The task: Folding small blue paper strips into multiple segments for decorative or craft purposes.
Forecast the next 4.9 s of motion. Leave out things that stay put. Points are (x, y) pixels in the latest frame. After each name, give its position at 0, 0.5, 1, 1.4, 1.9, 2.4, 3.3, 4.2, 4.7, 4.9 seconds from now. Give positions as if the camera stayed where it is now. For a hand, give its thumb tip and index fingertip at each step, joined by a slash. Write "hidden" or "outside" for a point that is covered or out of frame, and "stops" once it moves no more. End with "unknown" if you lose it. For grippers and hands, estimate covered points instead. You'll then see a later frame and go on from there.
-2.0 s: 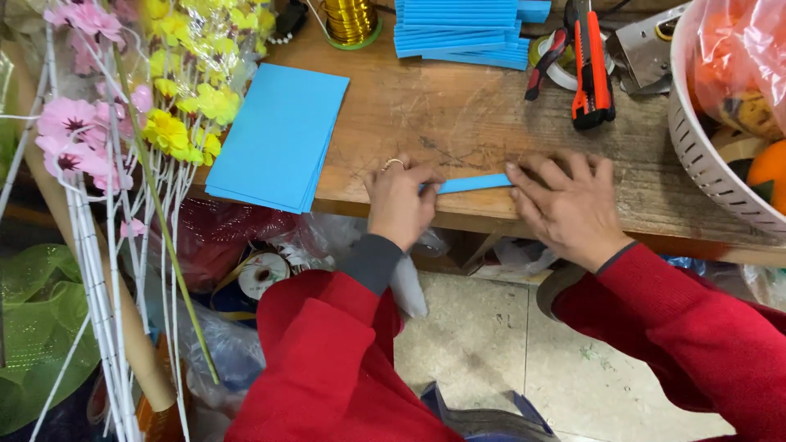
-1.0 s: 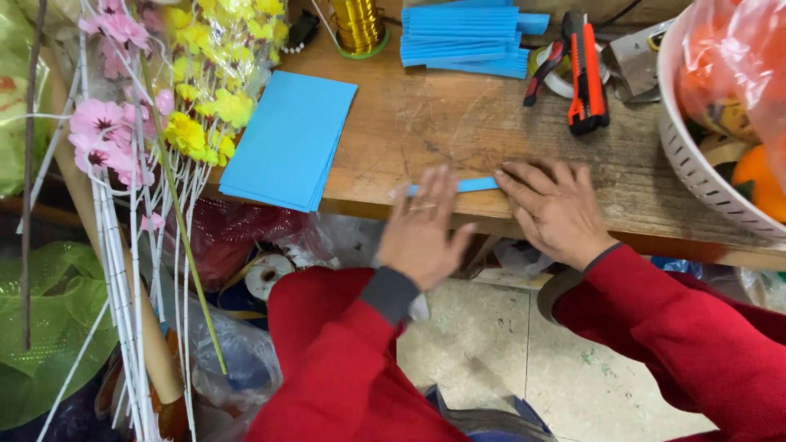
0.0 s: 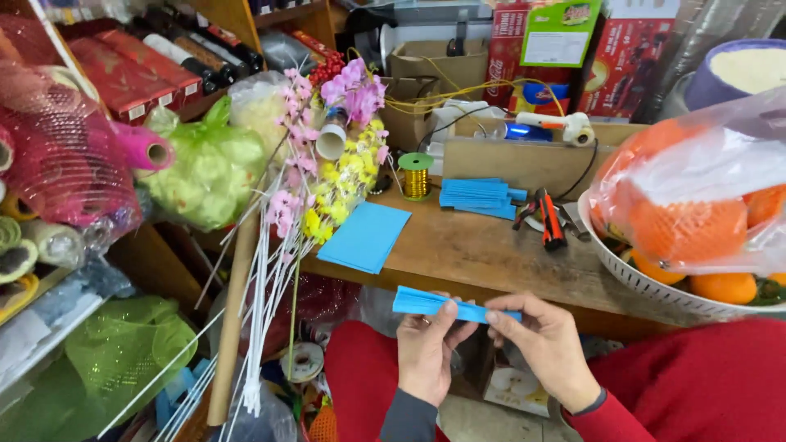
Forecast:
pleated blue paper strip: (457, 309) (471, 305) (495, 308) (498, 316) (502, 323) (507, 328) (509, 331) (508, 335) (494, 337) (487, 338)
left hand: (449, 303)/(446, 295) (452, 308)/(444, 287) (481, 328)/(464, 290) (483, 328)/(481, 312) (487, 329)/(482, 323) (486, 333)/(481, 325) (468, 337)/(460, 337) (482, 344)/(474, 323) (466, 340)/(460, 330) (467, 342)/(461, 334)
right hand: (490, 314)/(487, 302) (509, 319)/(515, 304) (526, 327)/(522, 311) (525, 337)/(524, 318) (521, 335)/(525, 326) (526, 337)/(541, 325) (541, 343)/(558, 330) (531, 351)/(542, 334) (537, 352)/(532, 330) (539, 356)/(534, 332)

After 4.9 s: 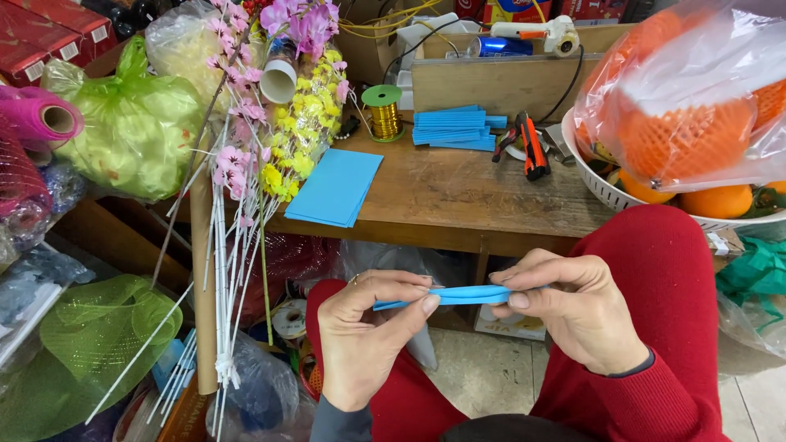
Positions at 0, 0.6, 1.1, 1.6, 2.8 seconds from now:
pleated blue paper strip: (457, 295) (471, 305) (490, 281) (505, 276) (516, 275)
left hand: (434, 302)/(425, 295) (479, 348)/(450, 285) (478, 305)/(485, 298) (484, 307)/(494, 315) (463, 323)/(469, 333)
right hand: (516, 305)/(510, 281) (499, 295)/(481, 253) (505, 277)/(503, 232) (505, 263)/(502, 228) (530, 243)/(532, 240)

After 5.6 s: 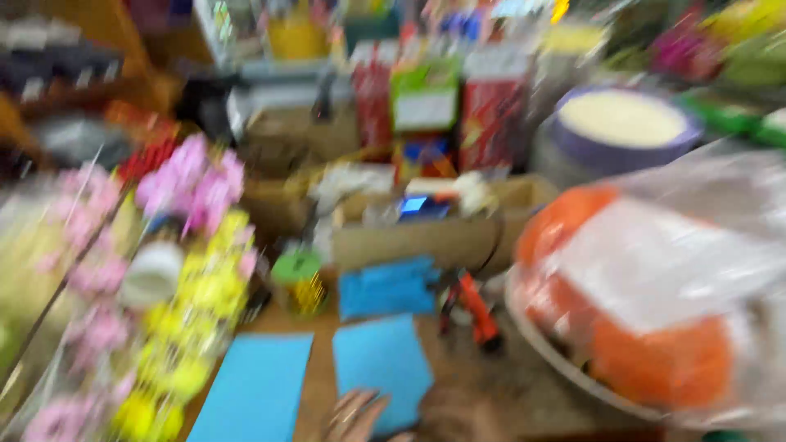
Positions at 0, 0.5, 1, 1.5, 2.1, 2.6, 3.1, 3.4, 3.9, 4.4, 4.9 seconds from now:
blue paper sheet: (382, 368) (357, 390) (356, 393) (355, 396) (351, 396) (356, 395) (364, 395) (366, 398) (312, 370) (362, 397) (366, 394)
left hand: (381, 423)/(384, 398) (379, 441)/outside (382, 431)/(383, 441) outside/(386, 437) outside/(386, 437) outside/(387, 439) outside outside outside/(327, 438) outside/(375, 440) outside/(372, 437)

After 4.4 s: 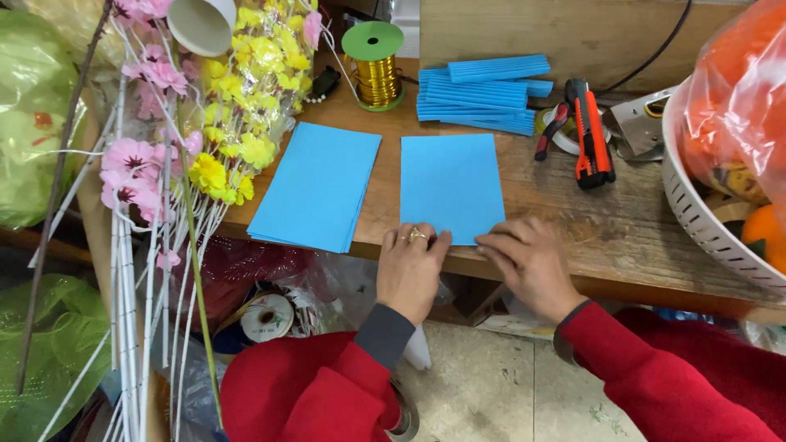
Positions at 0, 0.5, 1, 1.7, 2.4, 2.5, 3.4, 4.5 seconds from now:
blue paper sheet: (451, 188) (458, 185) (458, 184) (458, 182) (458, 182) (459, 186) (420, 165) (456, 190)
left hand: (441, 248)/(447, 235) (440, 238)/(444, 232) (481, 266)/(460, 228) (472, 271)/(459, 230) (498, 280)/(473, 232) (458, 273)/(434, 230) (420, 225)/(423, 198) (435, 243)/(444, 240)
right hand: (483, 249)/(478, 239) (495, 232)/(488, 226) (488, 253)/(474, 230) (477, 265)/(469, 235) (518, 261)/(510, 235) (517, 261)/(511, 236) (524, 251)/(524, 217) (490, 237)/(489, 230)

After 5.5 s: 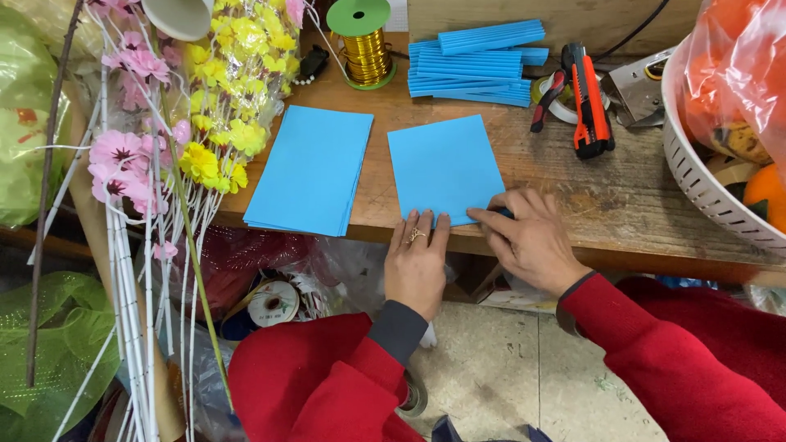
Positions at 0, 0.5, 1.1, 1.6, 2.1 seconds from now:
left hand: (430, 250)/(442, 217) (443, 256)/(451, 216) (449, 261)/(450, 218) (460, 277)/(446, 217) (417, 260)/(396, 216)
right hand: (488, 227)/(475, 216) (480, 240)/(466, 220) (512, 238)/(502, 215) (513, 240)/(501, 217) (516, 243)/(504, 212)

